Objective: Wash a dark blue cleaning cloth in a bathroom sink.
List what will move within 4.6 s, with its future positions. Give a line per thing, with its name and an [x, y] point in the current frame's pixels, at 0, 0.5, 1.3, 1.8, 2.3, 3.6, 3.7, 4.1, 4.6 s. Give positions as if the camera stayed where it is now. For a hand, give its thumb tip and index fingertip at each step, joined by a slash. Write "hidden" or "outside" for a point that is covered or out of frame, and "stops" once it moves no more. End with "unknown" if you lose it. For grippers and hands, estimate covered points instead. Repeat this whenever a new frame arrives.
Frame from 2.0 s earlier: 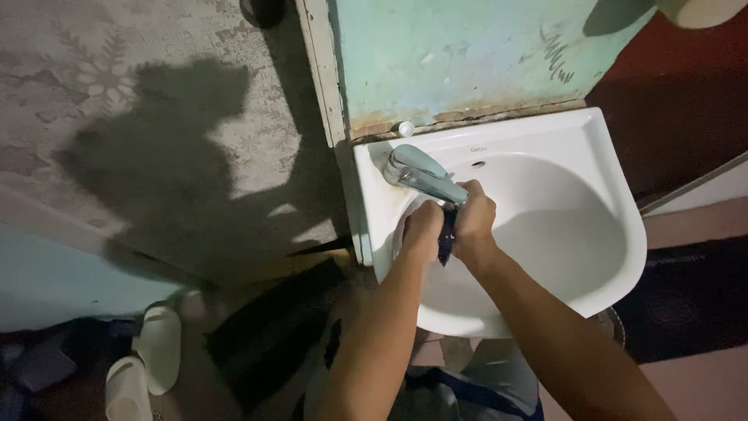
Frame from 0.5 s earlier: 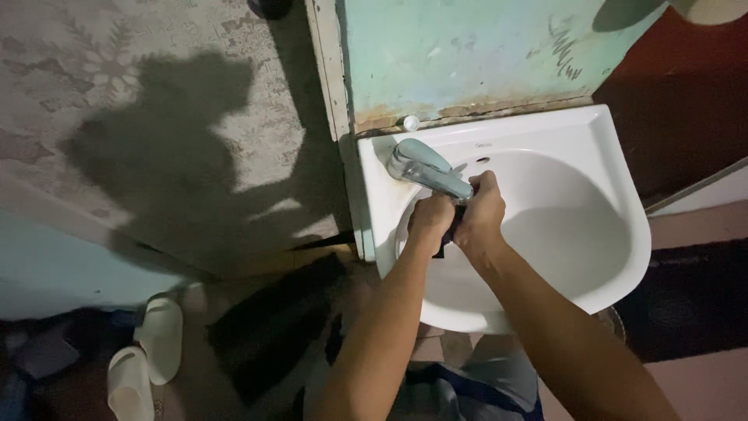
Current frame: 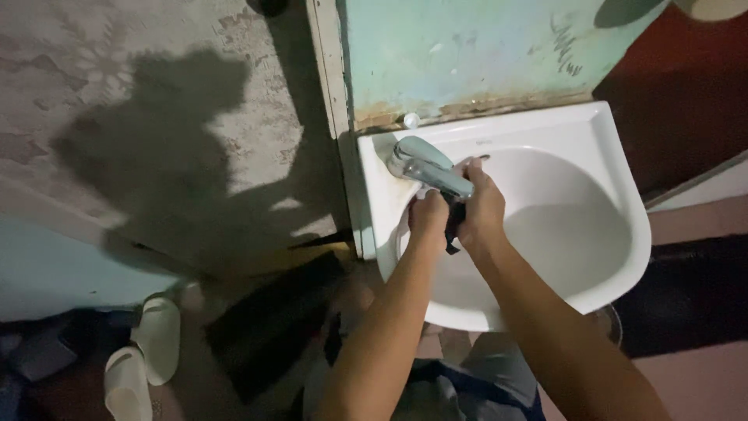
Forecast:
dark blue cleaning cloth: [453, 219] [457, 219] [462, 212] [464, 214] [465, 222] [468, 222] [469, 216] [465, 224] [464, 216]
left hand: [432, 190]/[438, 202] [445, 192]/[444, 206] [453, 182]/[454, 193] [444, 181]/[439, 182] [435, 176]/[440, 180] [459, 178]/[443, 178] [472, 169]/[458, 176] [480, 180]/[460, 190] [460, 188]/[448, 190]
right hand: [474, 161]/[458, 170] [489, 165]/[487, 182] [485, 157]/[483, 173] [466, 199]/[469, 190] [472, 193]/[476, 189] [461, 242]/[461, 231] [458, 229]/[456, 231] [441, 235]/[445, 240] [444, 236]/[457, 221]

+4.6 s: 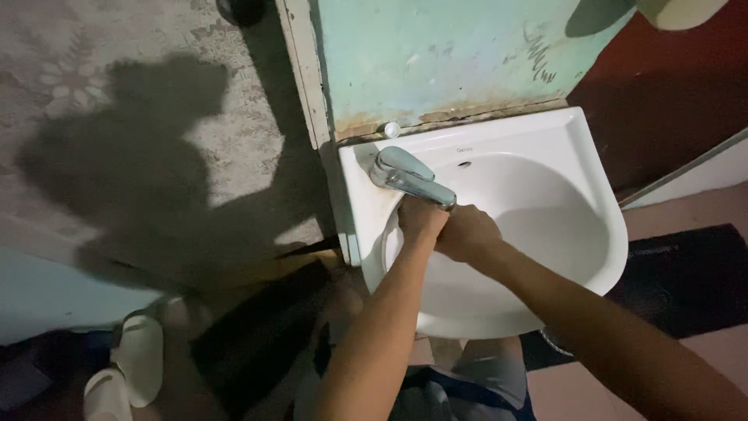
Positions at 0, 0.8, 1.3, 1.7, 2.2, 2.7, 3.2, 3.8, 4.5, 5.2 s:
dark blue cleaning cloth: [449, 222] [455, 234] [446, 225] [438, 230] [444, 227] [451, 222] [432, 230] [449, 237] [438, 235] [449, 237]
left hand: [444, 195]/[432, 197] [447, 181]/[436, 195] [427, 193]/[428, 196] [426, 193]/[431, 194] [439, 181]/[438, 193] [440, 190]/[435, 200] [431, 196]/[441, 206] [451, 184]/[458, 194] [438, 197]/[443, 201] [445, 180]/[448, 189]
right hand: [429, 243]/[442, 228] [435, 240]/[453, 206] [433, 233]/[437, 196] [432, 208]/[431, 203] [452, 176]/[442, 198] [467, 186]/[447, 186] [428, 199]/[429, 200] [468, 171]/[453, 199] [439, 205]/[441, 190] [463, 183]/[455, 200]

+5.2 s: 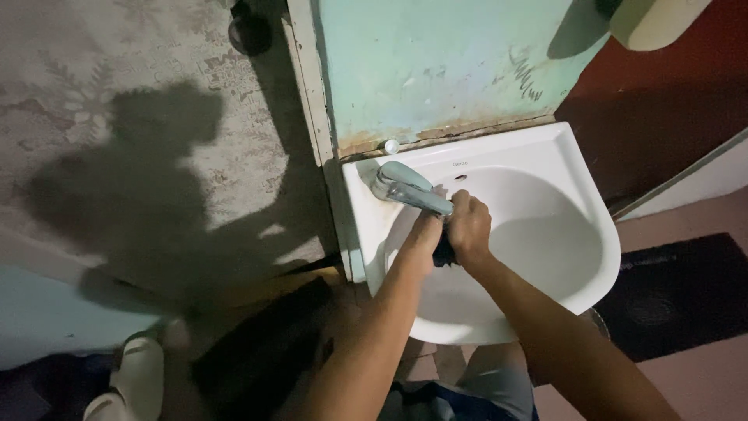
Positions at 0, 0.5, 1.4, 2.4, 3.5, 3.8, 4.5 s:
dark blue cleaning cloth: [444, 244] [443, 238] [438, 240] [446, 223] [437, 214] [438, 205] [448, 218]
left hand: [438, 190]/[442, 199] [440, 202]/[431, 200] [433, 195]/[438, 201] [433, 198]/[428, 206] [419, 200]/[424, 204] [413, 193]/[421, 208] [443, 204]/[424, 200]
right hand: [455, 192]/[449, 209] [450, 203]/[431, 201] [454, 191]/[438, 202] [451, 191]/[450, 194] [440, 208]/[436, 207] [440, 197]/[436, 199] [458, 198]/[435, 197]

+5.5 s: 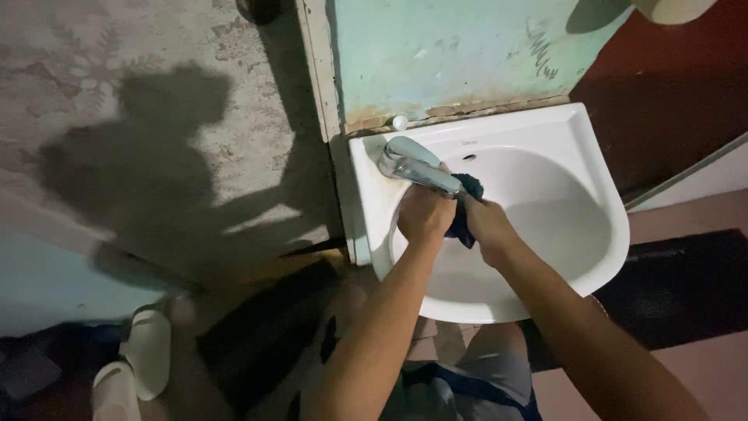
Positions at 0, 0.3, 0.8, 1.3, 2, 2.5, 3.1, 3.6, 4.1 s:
dark blue cleaning cloth: [464, 207] [458, 198] [459, 191] [449, 203] [460, 208] [471, 189] [462, 199] [466, 198] [473, 186]
left hand: [447, 170]/[430, 186] [434, 178]/[425, 199] [434, 186]/[451, 206] [430, 181]/[433, 191] [444, 187]/[438, 202] [441, 187]/[446, 197] [438, 190]/[439, 199] [445, 186]/[451, 198] [452, 185]/[449, 189]
right hand: [461, 189]/[448, 207] [459, 186]/[456, 183] [473, 172]/[455, 185] [449, 194]/[437, 204] [453, 178]/[446, 181] [477, 165]/[464, 184] [465, 175]/[454, 174] [479, 171]/[471, 180] [479, 165]/[466, 176]

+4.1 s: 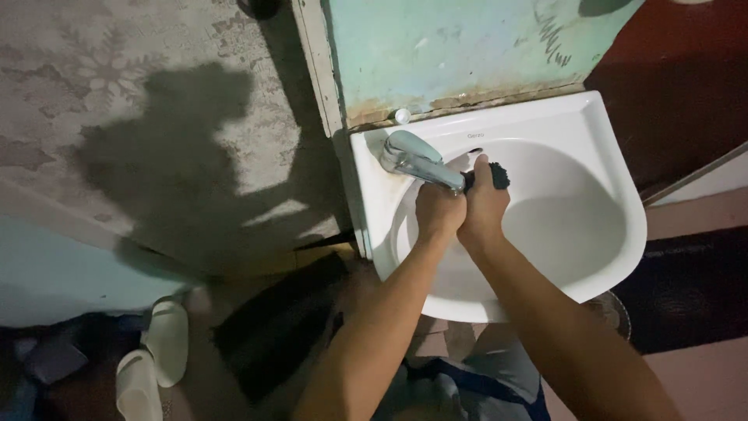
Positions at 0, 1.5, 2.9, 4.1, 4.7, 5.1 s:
dark blue cleaning cloth: [479, 181] [468, 190] [473, 184] [474, 197] [467, 204] [462, 207]
right hand: [485, 160]/[471, 171] [475, 167]/[467, 179] [490, 163]/[473, 175] [491, 169]/[482, 175] [502, 166]/[488, 175] [503, 164]/[492, 179]

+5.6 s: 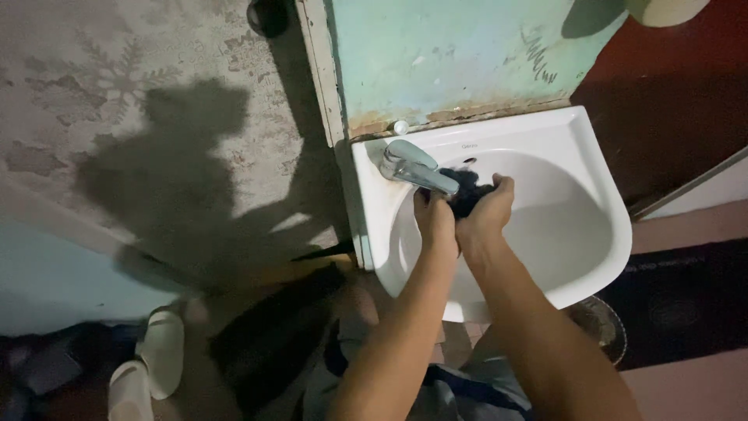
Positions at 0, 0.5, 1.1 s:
left hand: [437, 183]/[432, 178] [445, 192]/[449, 197] [443, 183]/[434, 199]
right hand: [500, 173]/[480, 175] [489, 174]/[476, 182] [483, 179]/[471, 188]

